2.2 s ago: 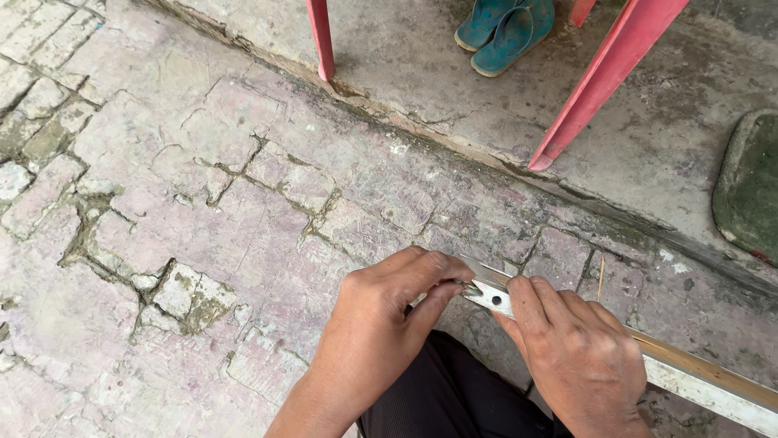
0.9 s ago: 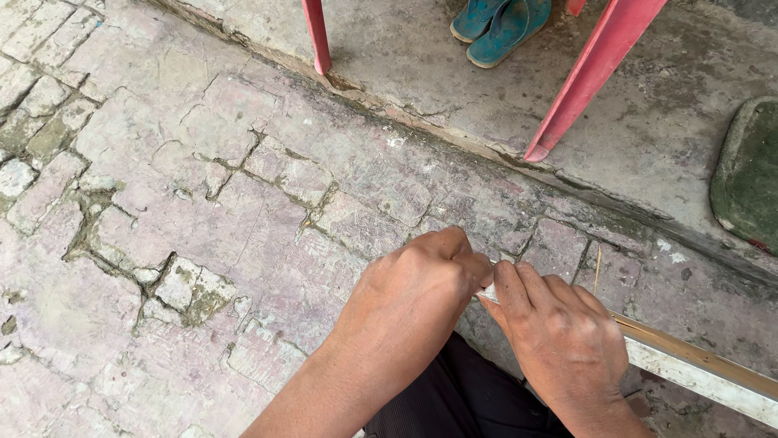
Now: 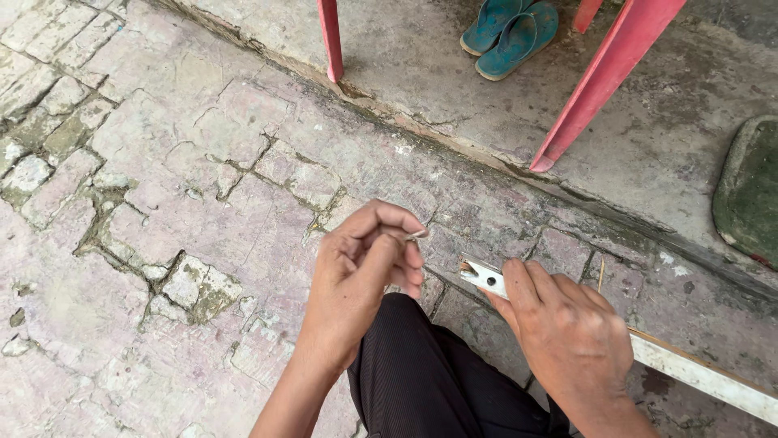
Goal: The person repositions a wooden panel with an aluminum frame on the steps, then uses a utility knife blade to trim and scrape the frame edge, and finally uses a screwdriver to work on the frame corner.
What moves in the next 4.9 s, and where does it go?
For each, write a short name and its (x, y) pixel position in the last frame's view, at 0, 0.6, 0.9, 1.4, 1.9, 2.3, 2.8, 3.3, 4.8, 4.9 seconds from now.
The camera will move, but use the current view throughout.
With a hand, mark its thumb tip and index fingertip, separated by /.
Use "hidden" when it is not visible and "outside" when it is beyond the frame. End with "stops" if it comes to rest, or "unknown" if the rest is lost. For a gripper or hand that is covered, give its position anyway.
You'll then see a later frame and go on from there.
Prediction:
wooden panel with aluminum frame: (650, 354) (663, 364) (666, 360) (673, 370) (691, 371) (717, 378) (711, 370) (682, 356) (701, 338) (702, 339)
small thin metal blade: (415, 235) (446, 210) (466, 195) (490, 199) (488, 202) (494, 205) (495, 201) (479, 206) (437, 215) (438, 213)
left hand: (397, 230)/(421, 231) (459, 219)/(484, 229) (449, 188)/(463, 184) (477, 195)/(490, 197) (478, 204)/(491, 201) (482, 206)/(493, 202) (484, 207)/(495, 202) (467, 210)/(484, 206) (435, 213)/(448, 212) (436, 214)/(448, 213)
right hand: (488, 298)/(523, 285) (493, 299)/(526, 276) (487, 288)/(530, 268) (495, 292)/(521, 243) (505, 293)/(519, 252) (515, 294)/(526, 256) (502, 295)/(523, 259) (498, 300)/(521, 271) (498, 281)/(530, 244) (500, 281)/(533, 246)

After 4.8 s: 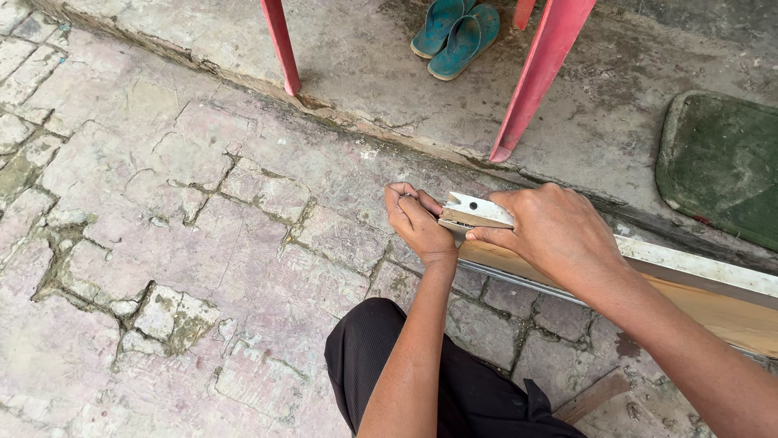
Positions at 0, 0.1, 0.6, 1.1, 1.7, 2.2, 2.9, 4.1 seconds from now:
wooden panel with aluminum frame: (650, 270) (651, 272) (651, 271) (656, 278) (647, 295) (626, 287) (623, 281) (620, 285)
small thin metal blade: (407, 196) (408, 194) (409, 194) (409, 193) (413, 181) hidden hidden hidden
left hand: (405, 194)/(417, 192) (406, 195)/(417, 193) (406, 195)/(418, 193) (408, 196)/(419, 194) (399, 182)/(418, 181) (458, 225)/(457, 218) (459, 233)/(461, 219) (445, 236)/(466, 219)
right hand: (470, 246)/(495, 211) (471, 246)/(498, 212) (472, 247)/(497, 218) (472, 244)/(500, 221) (474, 254)/(493, 233) (470, 258)/(490, 235) (475, 273)/(482, 237) (475, 279)/(486, 243)

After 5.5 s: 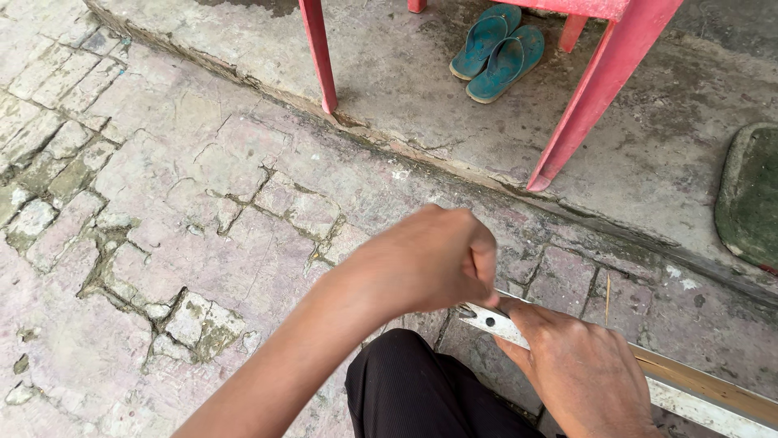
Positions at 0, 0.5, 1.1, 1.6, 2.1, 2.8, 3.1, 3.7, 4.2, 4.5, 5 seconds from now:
left hand: (484, 301)/(474, 293) (436, 321)/(451, 308) (448, 353)/(466, 315) (447, 353)/(466, 315) (454, 340)/(468, 308) (458, 339)/(470, 309) (460, 338)/(475, 308) (468, 330)/(479, 308) (458, 335)/(469, 314) (452, 316)/(462, 308) (444, 306)/(463, 298)
right hand: (498, 340)/(512, 307) (502, 346)/(507, 306) (504, 354)/(511, 312) (507, 357)/(515, 319) (498, 346)/(508, 305) (494, 338)/(501, 301) (500, 341)/(505, 302) stops

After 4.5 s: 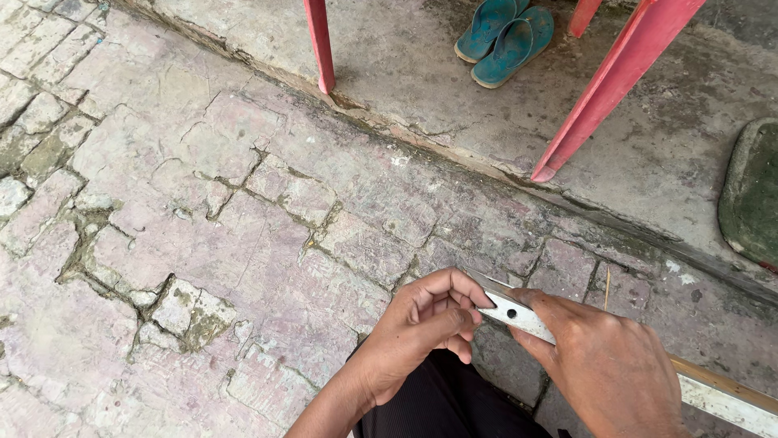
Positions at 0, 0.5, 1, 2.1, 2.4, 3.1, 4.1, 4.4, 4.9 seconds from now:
left hand: (473, 315)/(483, 307) (463, 305)/(484, 297) (450, 292)/(471, 291) (514, 336)/(511, 319) (497, 340)/(517, 322) (491, 343)/(516, 324) (481, 345)/(510, 309) (480, 349)/(503, 315) (479, 355)/(495, 321)
right hand: (520, 340)/(537, 305) (519, 341)/(538, 308) (520, 340)/(539, 308) (514, 343)/(532, 308) (513, 346)/(537, 310) (527, 350)/(541, 313) (523, 354)/(540, 322) stops

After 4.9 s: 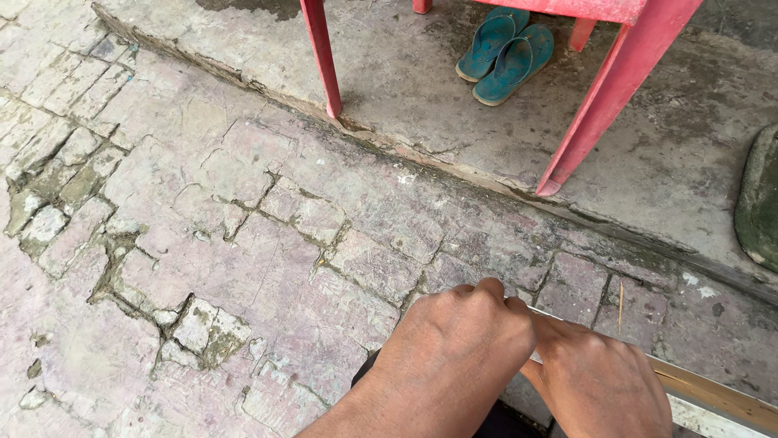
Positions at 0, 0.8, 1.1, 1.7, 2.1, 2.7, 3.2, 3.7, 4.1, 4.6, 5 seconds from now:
wooden panel with aluminum frame: (684, 395) (700, 396) (700, 399) (691, 399) (677, 393) (684, 391) (686, 405) (716, 390) (721, 391) (747, 416) outside
left hand: (469, 362)/(484, 329) (475, 362)/(496, 319) (482, 363)/(496, 328) (506, 342)/(523, 313) (493, 353)/(499, 324) (459, 262)/(457, 261) (399, 319)/(399, 309) (395, 313)/(393, 311) (398, 248)/(399, 257) (504, 193)/(506, 208) (516, 213)/(505, 214)
right hand: (523, 358)/(536, 332) (544, 368)/(561, 333) (545, 362)/(564, 342) (524, 358)/(553, 343) (516, 361)/(520, 326) (520, 360)/(527, 322) (510, 346)/(524, 316) (510, 324)/(537, 300) (515, 316)/(546, 293) (516, 322)/(547, 288) (523, 329)/(550, 298)

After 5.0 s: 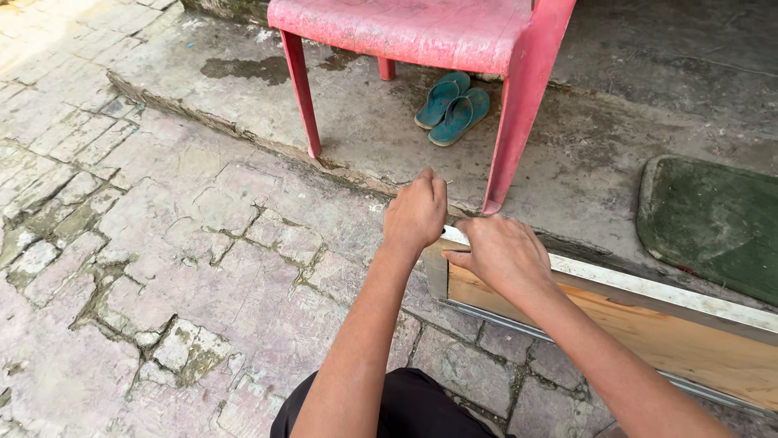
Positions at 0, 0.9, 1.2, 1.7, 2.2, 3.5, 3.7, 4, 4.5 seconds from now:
wooden panel with aluminum frame: (608, 310) (683, 340) (684, 336) (681, 341) (654, 314) (553, 282) (561, 293) (568, 291) (515, 286)
small thin metal blade: hidden hidden hidden hidden hidden (394, 211) (390, 229) hidden hidden
left hand: (437, 178)/(434, 187) (431, 184)/(426, 188) (428, 183)/(422, 190) (431, 179)/(424, 189) (434, 177)/(428, 187) (389, 215)/(392, 205) (382, 231)/(379, 226) (385, 238)/(386, 243) (424, 251)/(420, 231)
right hand: (449, 260)/(467, 240) (445, 265)/(461, 243) (443, 262)/(454, 237) (440, 259)/(452, 230) (446, 258)/(465, 240) (443, 281)/(449, 253) (446, 285)/(453, 263) (443, 270)/(459, 245) (443, 257)/(470, 231)

